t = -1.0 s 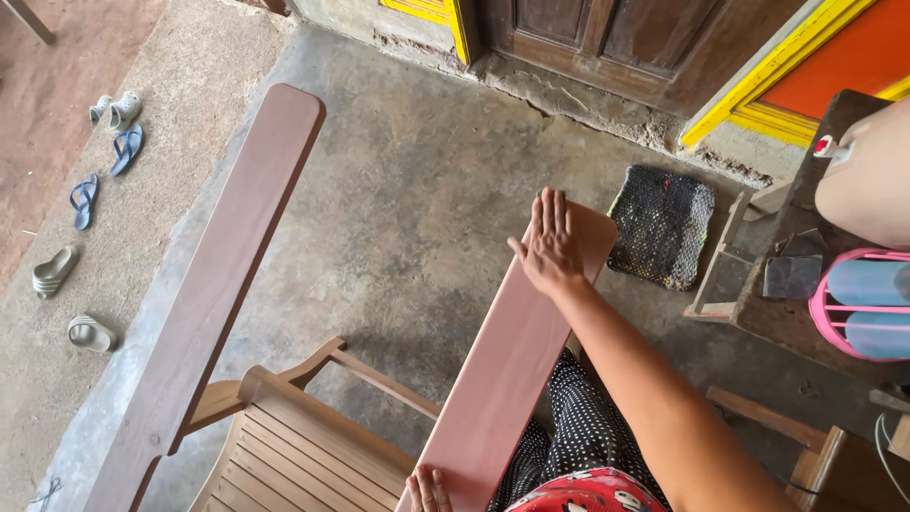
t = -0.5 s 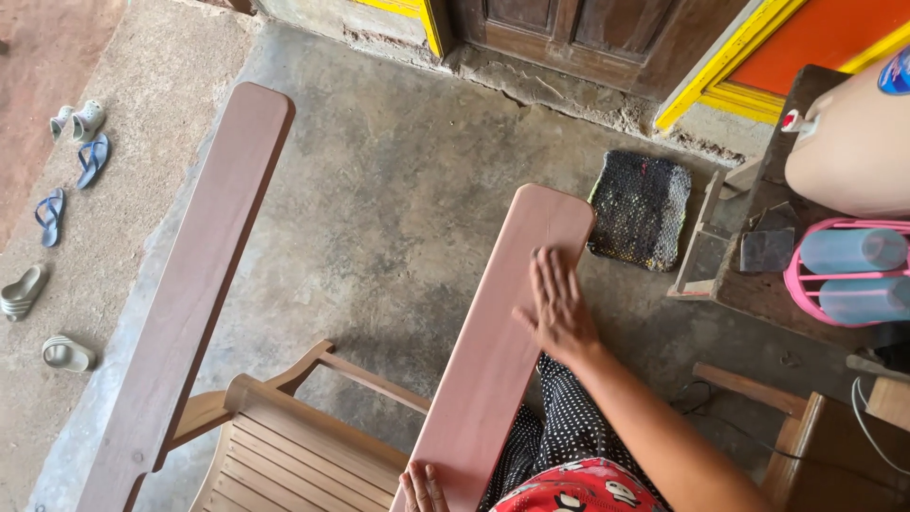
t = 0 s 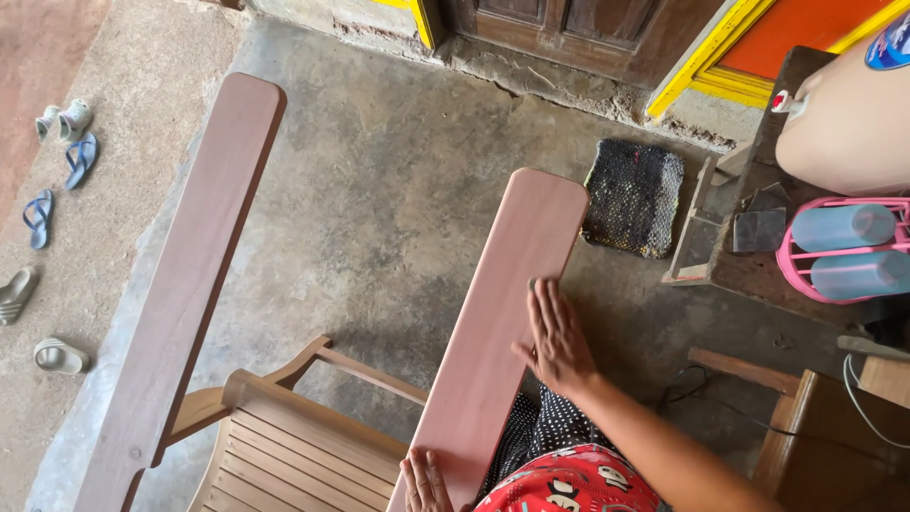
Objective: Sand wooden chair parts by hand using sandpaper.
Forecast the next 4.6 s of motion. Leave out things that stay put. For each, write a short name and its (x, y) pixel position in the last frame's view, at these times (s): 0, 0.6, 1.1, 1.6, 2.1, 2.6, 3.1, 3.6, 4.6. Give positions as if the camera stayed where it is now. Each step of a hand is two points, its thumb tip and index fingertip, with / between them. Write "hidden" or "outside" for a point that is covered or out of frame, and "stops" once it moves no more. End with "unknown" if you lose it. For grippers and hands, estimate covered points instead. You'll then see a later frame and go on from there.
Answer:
small dark sandpaper piece: hidden hidden hidden hidden hidden hidden (559, 290) (586, 254) (549, 354)
left hand: (476, 491)/(427, 455) (475, 496)/(425, 457) (474, 503)/(428, 453) (469, 498)/(427, 463) (469, 499)/(428, 457) (474, 490)/(424, 448) (472, 490)/(425, 441) (473, 489)/(427, 438) (479, 487)/(435, 436)
right hand: (517, 330)/(544, 279) (510, 312)/(532, 262) (525, 216)/(550, 168) (510, 268)/(505, 222) (513, 258)/(512, 209) (544, 244)/(576, 203) (559, 283)/(564, 273) (609, 225)/(564, 231) (559, 314)/(526, 316)

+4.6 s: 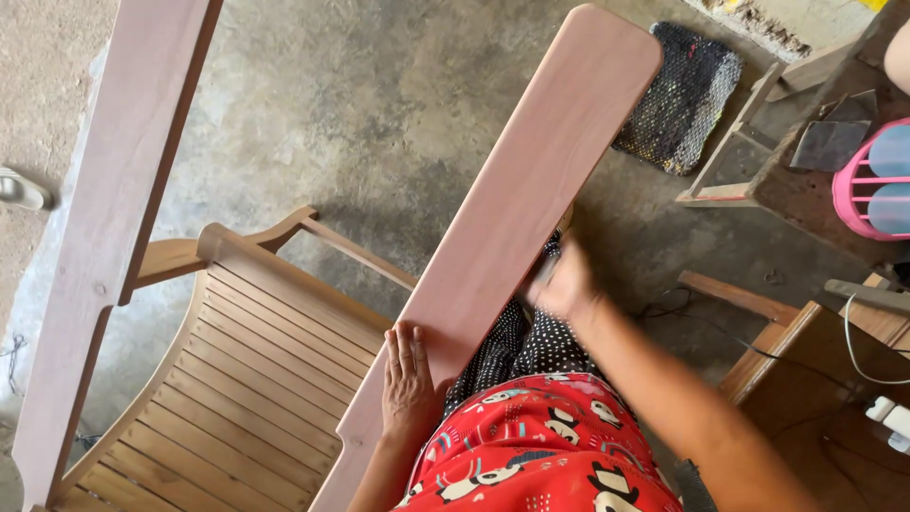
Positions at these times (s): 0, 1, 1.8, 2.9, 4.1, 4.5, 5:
small dark sandpaper piece: (546, 263) (650, 153) hidden (667, 33) (519, 179) (446, 279) (486, 244)
left hand: (452, 380)/(413, 328) (458, 386)/(423, 333) (479, 381)/(446, 335) (508, 371)/(460, 347) (551, 208)/(499, 199) (518, 260)/(464, 275) (561, 243)/(492, 255)
right hand: (566, 221)/(529, 218) (681, 123)/(640, 107) (728, 37)/(677, 50) (638, 78)/(669, 17) (528, 161)/(494, 149) (509, 97)/(473, 87) (509, 9)/outside

